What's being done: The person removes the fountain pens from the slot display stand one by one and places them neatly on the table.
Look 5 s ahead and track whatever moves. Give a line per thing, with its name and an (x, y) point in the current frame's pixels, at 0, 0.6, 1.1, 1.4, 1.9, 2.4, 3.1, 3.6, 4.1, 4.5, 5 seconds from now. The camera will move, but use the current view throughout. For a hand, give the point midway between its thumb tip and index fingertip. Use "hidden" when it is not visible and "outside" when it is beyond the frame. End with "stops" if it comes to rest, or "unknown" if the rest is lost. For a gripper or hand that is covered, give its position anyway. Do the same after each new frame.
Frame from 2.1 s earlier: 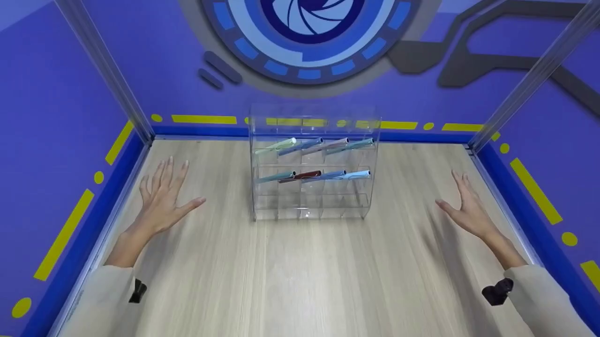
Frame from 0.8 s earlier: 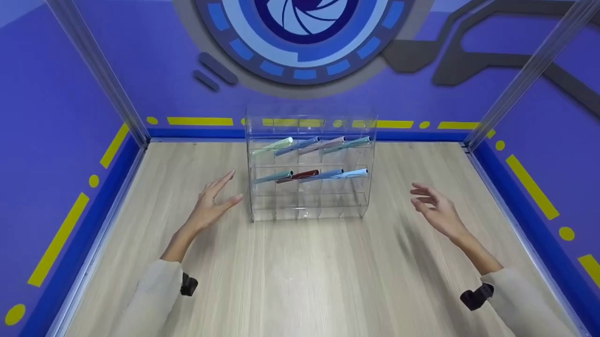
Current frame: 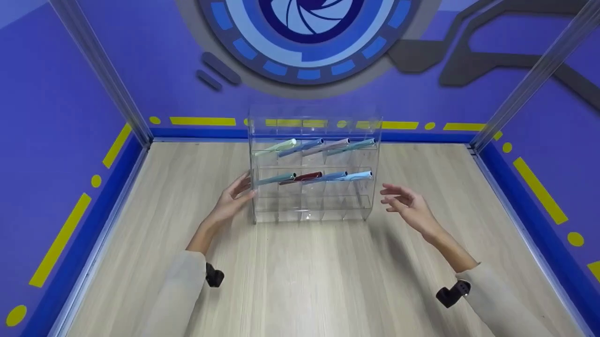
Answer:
light blue fountain pen: (353, 176) (353, 176) (353, 177) (354, 176) (364, 174) (380, 174) (399, 189) (399, 197) (395, 212) (394, 223) (387, 233)
right hand: (387, 195) (375, 182) (360, 179) (358, 178) (371, 174) (393, 170) (405, 178) (402, 191) (398, 203) (395, 214) (387, 222)

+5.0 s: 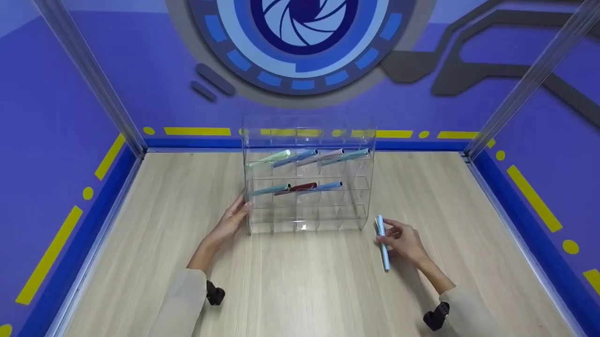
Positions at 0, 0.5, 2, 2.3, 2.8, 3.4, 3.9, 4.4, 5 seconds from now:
slate blue fountain pen: (325, 187) (325, 187) (325, 187) (325, 187) (325, 187) (327, 186) (342, 190) (363, 205) (374, 215)
right hand: (383, 231) (378, 234) (363, 212) (355, 197) (333, 190) (332, 189) (353, 186) (370, 195) (378, 205)

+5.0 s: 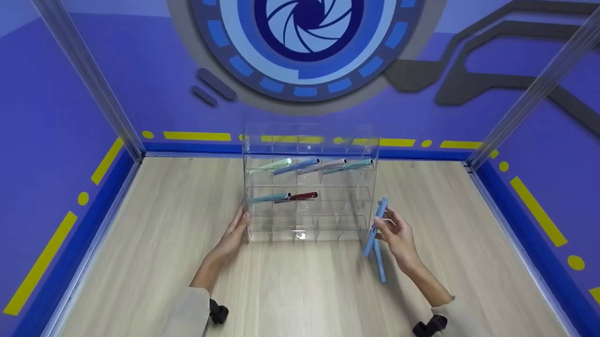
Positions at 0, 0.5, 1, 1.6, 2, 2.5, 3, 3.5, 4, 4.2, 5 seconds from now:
slate blue fountain pen: (376, 227) (387, 233) (397, 241) (395, 253) stops
right hand: (380, 215) (392, 220) (399, 231) (395, 243) (391, 246) (392, 246) (395, 243) (375, 234) (337, 214) (327, 204) (309, 200)

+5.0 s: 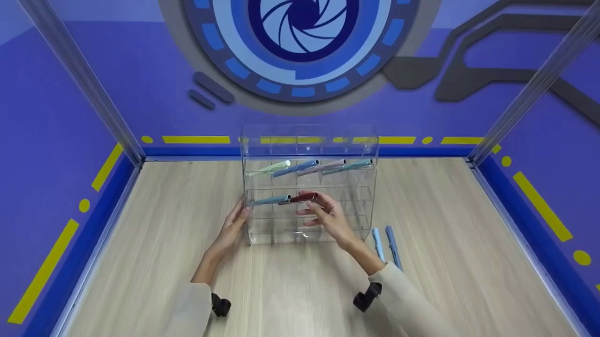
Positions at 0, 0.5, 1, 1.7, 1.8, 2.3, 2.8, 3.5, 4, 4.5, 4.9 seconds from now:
dark red fountain pen: (301, 198) (319, 195) (350, 205) (395, 228) (399, 230) (411, 237) (414, 248) (412, 256) stops
right hand: (309, 202) (333, 196) (361, 196) (401, 213) (405, 216) (416, 224) (415, 235) (411, 245) (410, 245) (410, 244) (410, 237)

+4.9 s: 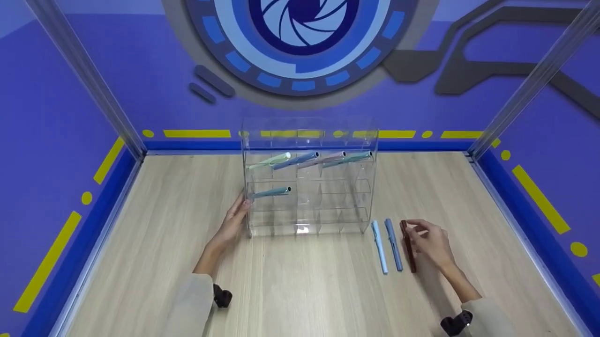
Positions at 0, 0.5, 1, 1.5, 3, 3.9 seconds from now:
gray-green fountain pen: (272, 192) (272, 192) (272, 192) (272, 192) (294, 190) (396, 213)
right hand: (408, 229) (368, 216) (323, 205) (295, 198) (305, 189) (400, 201)

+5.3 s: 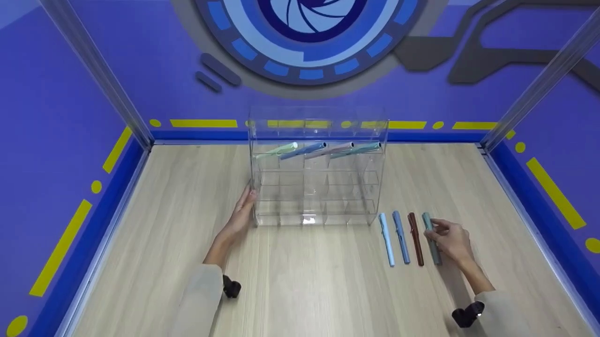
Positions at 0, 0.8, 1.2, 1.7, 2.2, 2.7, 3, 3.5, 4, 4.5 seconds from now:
teal fountain pen: (358, 150) (358, 150) (358, 150) (358, 150) (358, 150) (358, 149) (361, 149) (393, 154) (421, 178) (435, 201)
right hand: (431, 229) (434, 222) (413, 212) (396, 180) (384, 158) (366, 149) (367, 151) (406, 150) (430, 167) (441, 190)

